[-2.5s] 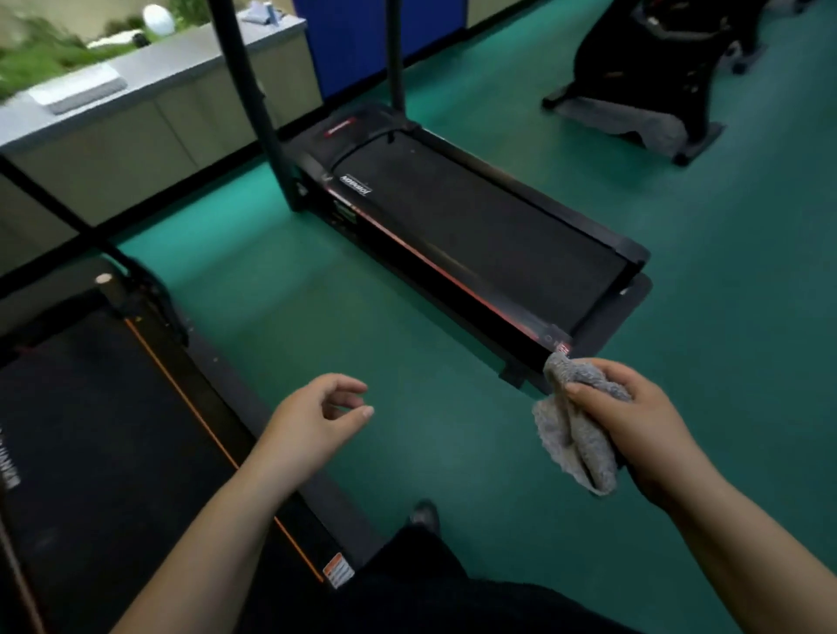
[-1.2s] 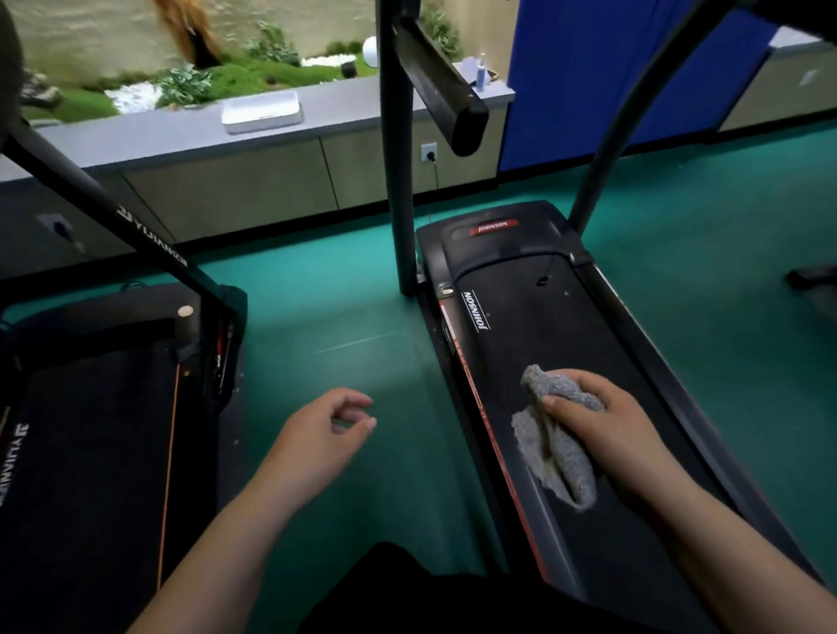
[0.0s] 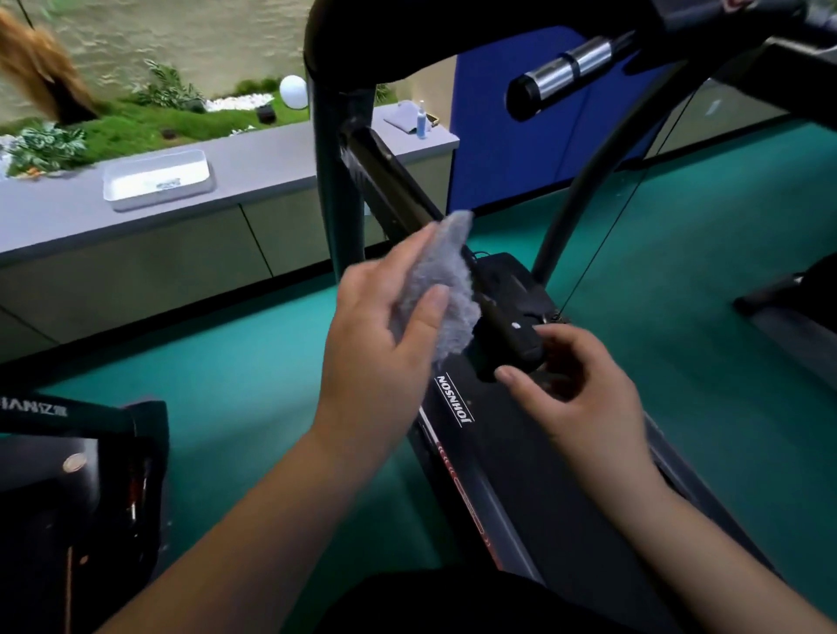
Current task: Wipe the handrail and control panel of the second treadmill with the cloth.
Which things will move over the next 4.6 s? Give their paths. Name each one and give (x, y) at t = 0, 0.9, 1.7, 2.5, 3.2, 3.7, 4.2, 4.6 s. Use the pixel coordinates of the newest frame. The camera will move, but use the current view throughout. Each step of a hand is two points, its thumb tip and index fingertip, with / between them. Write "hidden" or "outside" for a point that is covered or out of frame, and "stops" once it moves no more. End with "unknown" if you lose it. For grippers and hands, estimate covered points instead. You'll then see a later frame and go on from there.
gray cleaning cloth: (441, 288) (414, 191) (409, 173) (361, 156) (363, 192) (354, 130) (358, 112) (357, 172)
left hand: (442, 286)/(435, 226) (427, 200)/(439, 178) (408, 190)/(423, 174) (365, 167)/(357, 142) (360, 200)/(370, 198) (348, 145)/(357, 125) (350, 124)/(354, 116) (358, 183)/(345, 163)
right hand: (492, 370)/(527, 332) (505, 327)/(525, 316) (483, 267)/(491, 283) (478, 266)/(493, 284) (469, 259)/(483, 280) (471, 259)/(482, 274) (475, 261)/(483, 271) (474, 262)/(483, 280)

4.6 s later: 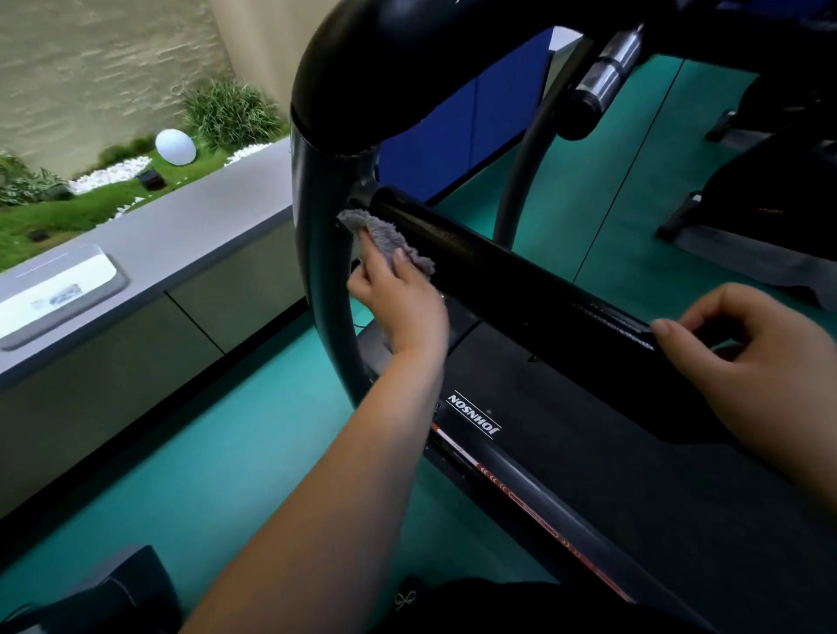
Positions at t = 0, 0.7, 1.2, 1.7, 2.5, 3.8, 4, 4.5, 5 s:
gray cleaning cloth: (386, 239) (492, 293) (517, 315) (672, 531) (692, 423) (562, 288) (485, 253) (405, 197) (469, 241)
left hand: (395, 253)/(363, 232) (506, 321)/(474, 286) (531, 343)/(485, 309) (673, 530)/(650, 515) (626, 412)/(638, 383) (703, 327)/(621, 301) (679, 337)/(619, 306) (675, 342)/(615, 307) (687, 333)/(619, 297)
right hand: (645, 323)/(672, 343) (657, 318)/(678, 338) (656, 318)/(686, 336) (773, 413)/(767, 422) (684, 430)/(710, 452) (589, 282)/(544, 266) (513, 258)/(478, 246) (427, 203)/(392, 213) (495, 248)/(459, 239)

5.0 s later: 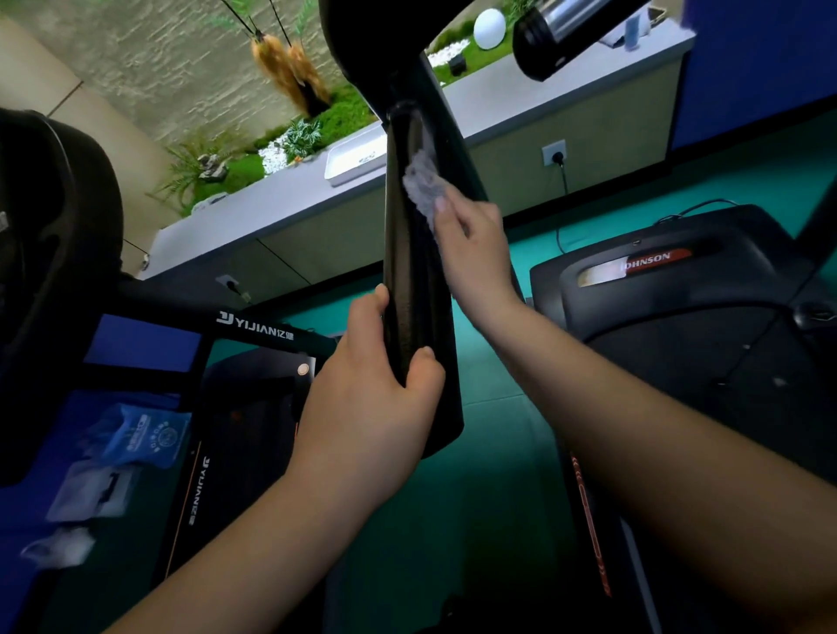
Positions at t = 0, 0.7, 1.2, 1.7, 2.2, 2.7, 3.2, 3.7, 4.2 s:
gray cleaning cloth: (422, 187) (436, 126) (456, 263) (480, 427) (610, 122) outside outside (500, 65) (672, 95)
left hand: (430, 345)/(401, 280) (433, 351)/(400, 278) (423, 340)/(388, 278) (418, 344)/(389, 296) (432, 259)/(374, 210) (428, 257)/(369, 200) stops
right hand: (440, 200)/(431, 182) (439, 132)/(433, 131) (459, 256)/(446, 254) (501, 390)/(468, 414) (638, 60)/(598, 104) outside (587, 3)/outside (558, 72)/(516, 36) (677, 50)/(644, 62)

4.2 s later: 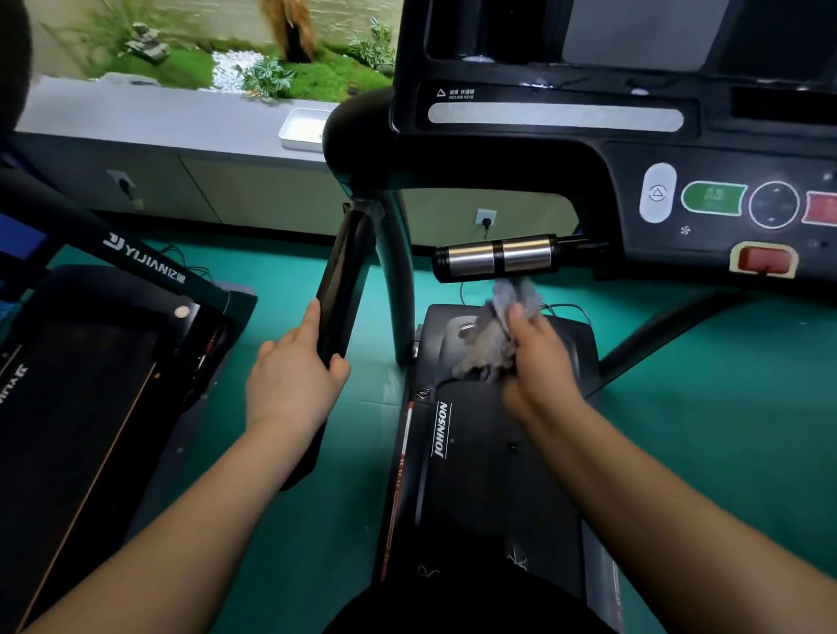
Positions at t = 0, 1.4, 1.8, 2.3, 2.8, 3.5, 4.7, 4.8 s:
gray cleaning cloth: (497, 329) (551, 254) (560, 259) (545, 256) (397, 267) (459, 264) (699, 53) (658, 51)
left hand: (333, 349)/(306, 292) (334, 351)/(307, 293) (334, 351)/(307, 293) (333, 352)/(305, 294) (333, 350)/(303, 292) (336, 350)/(306, 293) (714, 91)/(704, 65) (660, 94)/(663, 60)
right hand: (507, 310)/(494, 302) (568, 293)/(559, 218) (564, 282)/(568, 239) (538, 265)/(552, 228) (388, 271)/(408, 251) (443, 270)/(459, 241) (728, 107)/(726, 78) (730, 104)/(729, 73)

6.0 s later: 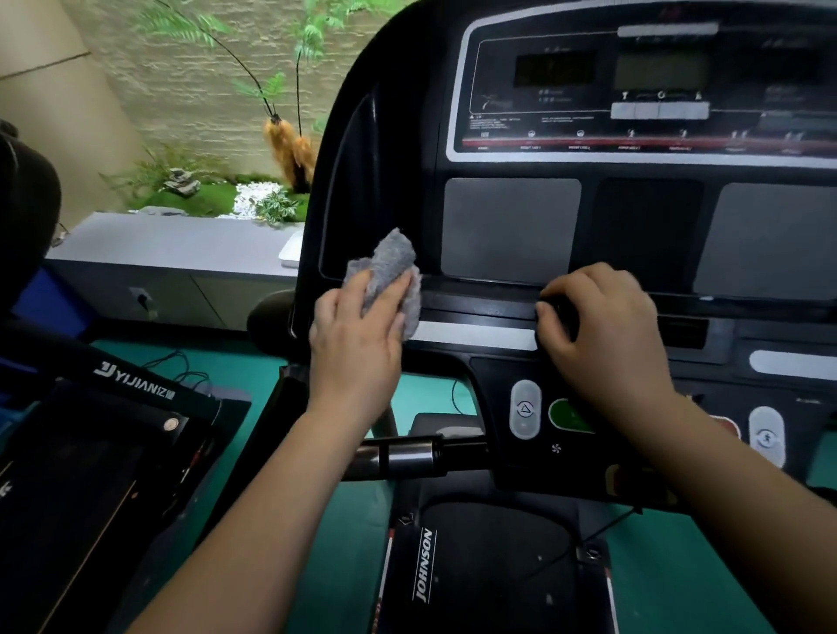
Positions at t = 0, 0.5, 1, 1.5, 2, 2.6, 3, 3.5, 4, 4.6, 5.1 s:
gray cleaning cloth: (390, 275) (319, 213) (378, 57) (428, 22) (437, 199) (409, 81) (399, 184) (376, 105) (385, 247) (401, 255) (379, 267)
left hand: (393, 312)/(399, 277) (331, 230)/(300, 185) (381, 88)/(378, 31) (430, 60)/(431, 14) (430, 234)/(440, 185) (407, 118)/(407, 85) (402, 213)/(399, 212) (368, 138)/(371, 122) (360, 253)/(382, 249) (397, 264)/(408, 251) (354, 262)/(377, 242)
right hand: (546, 306)/(550, 301) (527, 296)/(541, 303) (527, 298)/(539, 305) (527, 297)/(539, 305) (531, 298)/(543, 304) stops

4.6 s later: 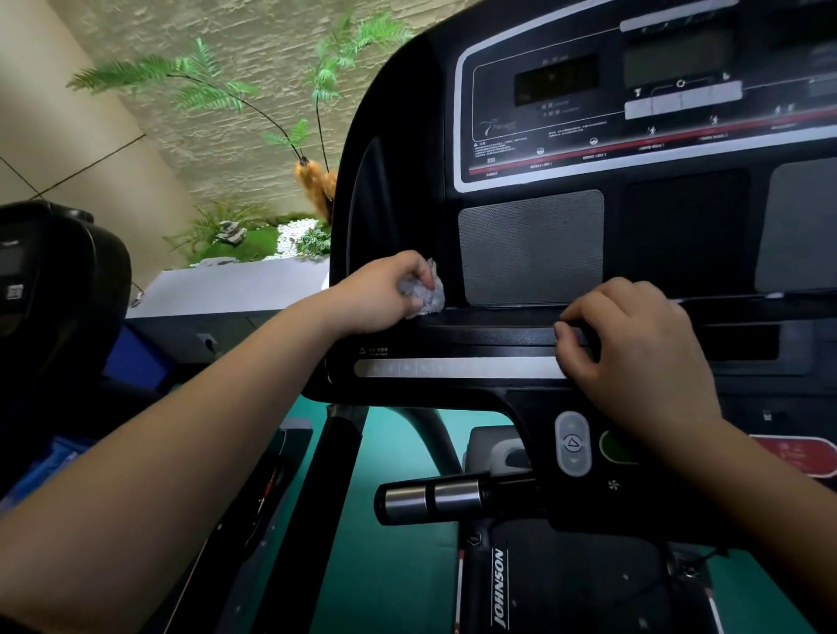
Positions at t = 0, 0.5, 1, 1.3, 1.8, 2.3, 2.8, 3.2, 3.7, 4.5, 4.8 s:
gray cleaning cloth: (424, 290) (403, 304) (423, 307) (381, 277) (418, 293) (418, 294) (475, 310) (547, 305) (739, 303) (565, 310) (655, 304)
left hand: (421, 299)/(430, 285) (378, 303)/(399, 279) (413, 298)/(429, 305) (370, 275)/(376, 253) (414, 297)/(420, 283) (411, 290)/(412, 285) (447, 323)/(461, 311) (518, 313)/(519, 310) (716, 294)/(723, 284) (553, 320)/(580, 307) (635, 317)/(644, 300)
right hand: (568, 323)/(579, 324) (567, 323)/(575, 324) (568, 324)/(576, 323) (569, 324)/(577, 323) (570, 323)/(579, 324) (569, 324)/(578, 324) (636, 354)/(635, 336) (736, 380)/(759, 343) (755, 406)/(763, 357) (765, 419)/(773, 368) (762, 417)/(773, 368)

